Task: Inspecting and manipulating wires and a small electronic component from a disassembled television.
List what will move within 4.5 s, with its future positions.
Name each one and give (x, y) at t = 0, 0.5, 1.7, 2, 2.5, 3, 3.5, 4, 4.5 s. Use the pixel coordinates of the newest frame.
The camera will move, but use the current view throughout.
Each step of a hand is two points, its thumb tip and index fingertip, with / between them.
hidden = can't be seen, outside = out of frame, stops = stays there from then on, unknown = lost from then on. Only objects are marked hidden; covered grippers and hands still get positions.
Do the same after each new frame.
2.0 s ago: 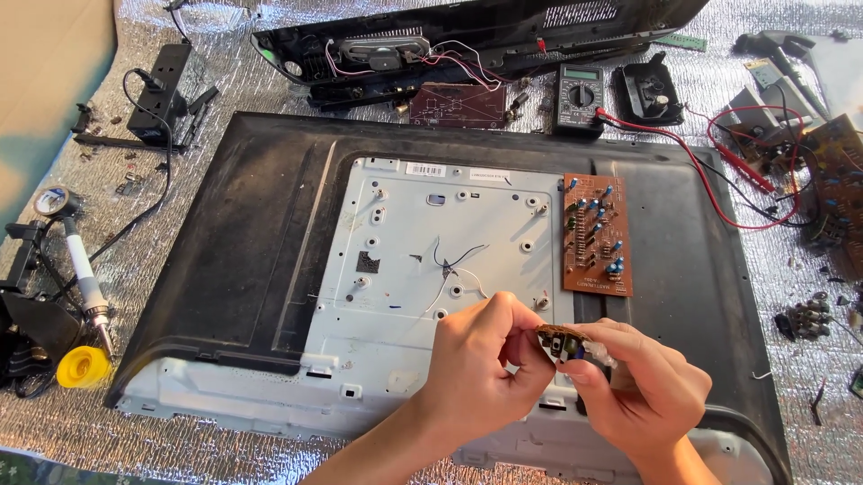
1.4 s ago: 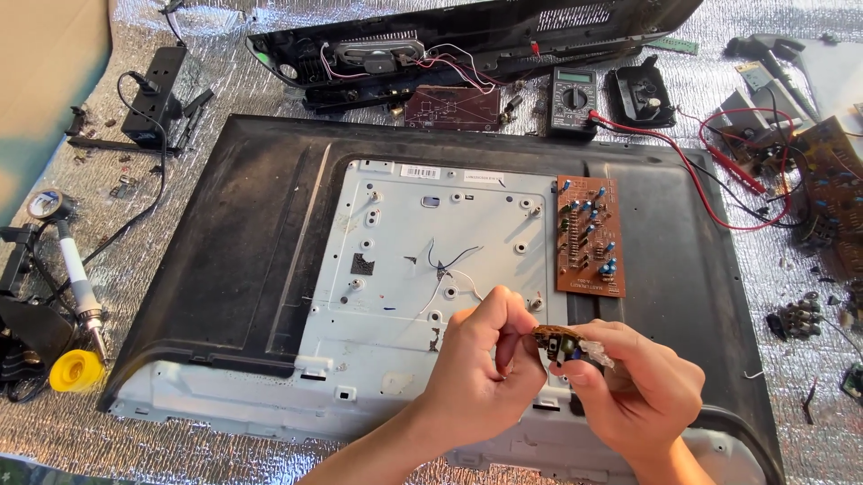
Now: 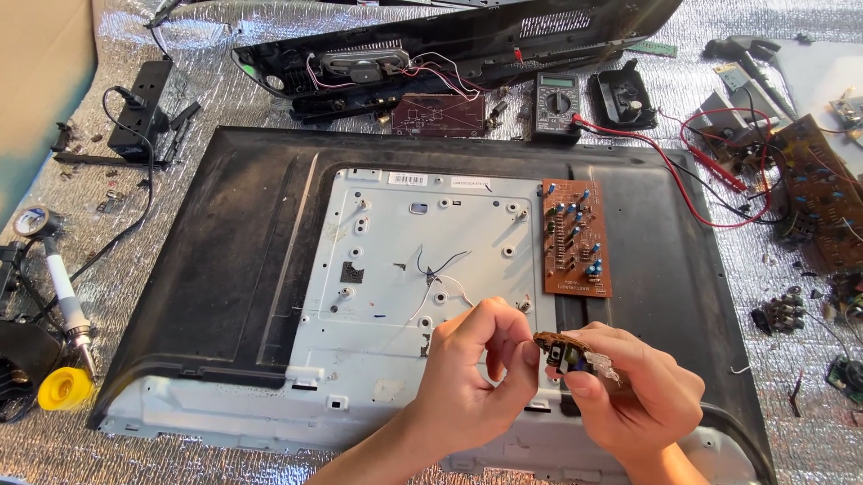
small round circuit board with LEDs: (566, 353) (649, 318) (584, 337) (578, 337) (567, 342) (565, 345) (547, 349) (533, 351) (559, 326)
left hand: (537, 345)/(522, 354) (495, 344)/(487, 359) (530, 329)/(542, 330) (521, 331)/(540, 341) (509, 336)/(532, 346) (529, 329)/(525, 329) (515, 324)/(505, 330) (525, 349)/(491, 329) (502, 339)/(497, 342)
right hand: (574, 375)/(576, 337) (675, 330)/(662, 358) (610, 337)/(595, 351) (604, 338)/(593, 347) (602, 335)/(589, 361) (570, 364)/(568, 335) (557, 380)/(551, 330) (550, 379)/(539, 336) (578, 340)/(561, 322)

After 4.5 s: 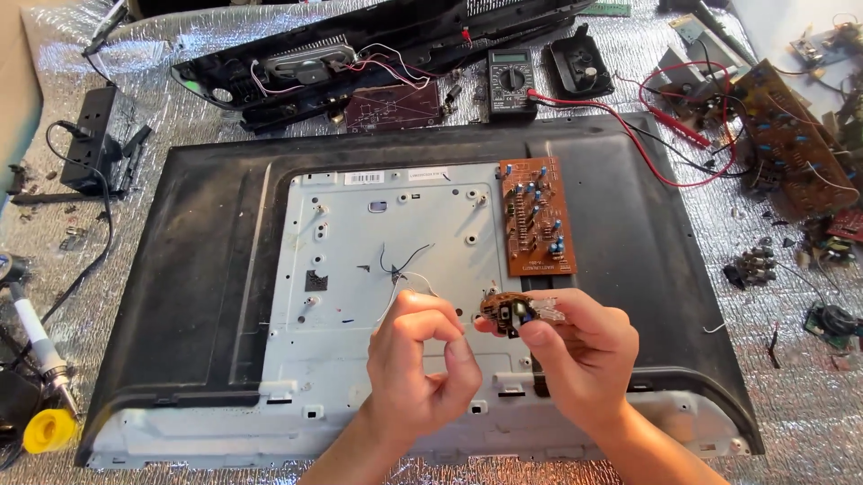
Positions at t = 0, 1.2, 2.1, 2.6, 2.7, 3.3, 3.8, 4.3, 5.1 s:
small round circuit board with LEDs: (512, 313) (491, 349) (494, 331) (493, 339) (493, 340) (492, 333) (496, 334) (494, 337) (505, 324)
left hand: (456, 333)/(449, 337) (465, 337)/(450, 342) (464, 336)/(452, 340) (471, 330)/(454, 333) (469, 331)/(452, 333) (464, 337)/(447, 341) (466, 338)/(450, 342) (467, 332)/(450, 334) (472, 332)/(464, 324)
right hand: (530, 325)/(517, 307) (509, 366)/(500, 329) (522, 336)/(511, 334) (507, 366)/(502, 323) (507, 364)/(502, 324) (518, 342)/(507, 331) (519, 344)/(504, 332) (510, 350)/(503, 325) (529, 338)/(516, 315)

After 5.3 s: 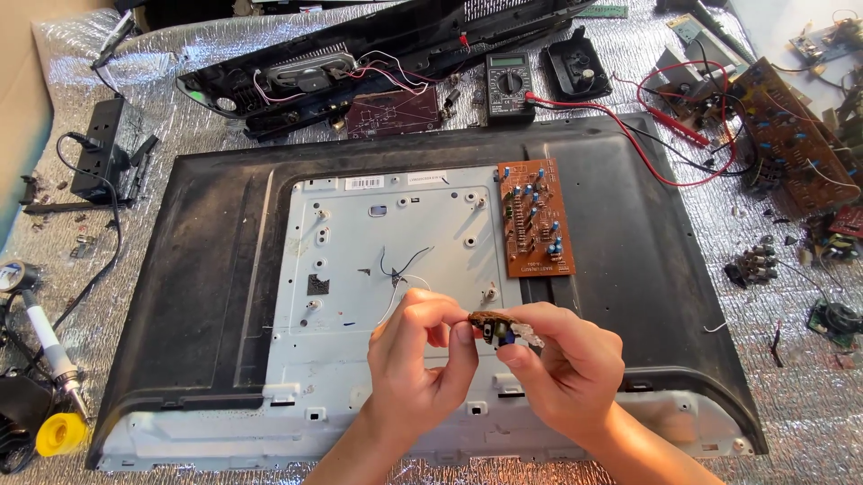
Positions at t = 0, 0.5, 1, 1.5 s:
small round circuit board with LEDs: (498, 329) (494, 334) (536, 310) (482, 318)
left hand: (464, 322)/(457, 325) (435, 335)/(435, 345) (257, 268)/(32, 383) (503, 328)/(486, 278)
right hand: (509, 349)/(506, 316) (510, 346)/(497, 320) (560, 324)/(548, 302) (492, 309)/(480, 313)

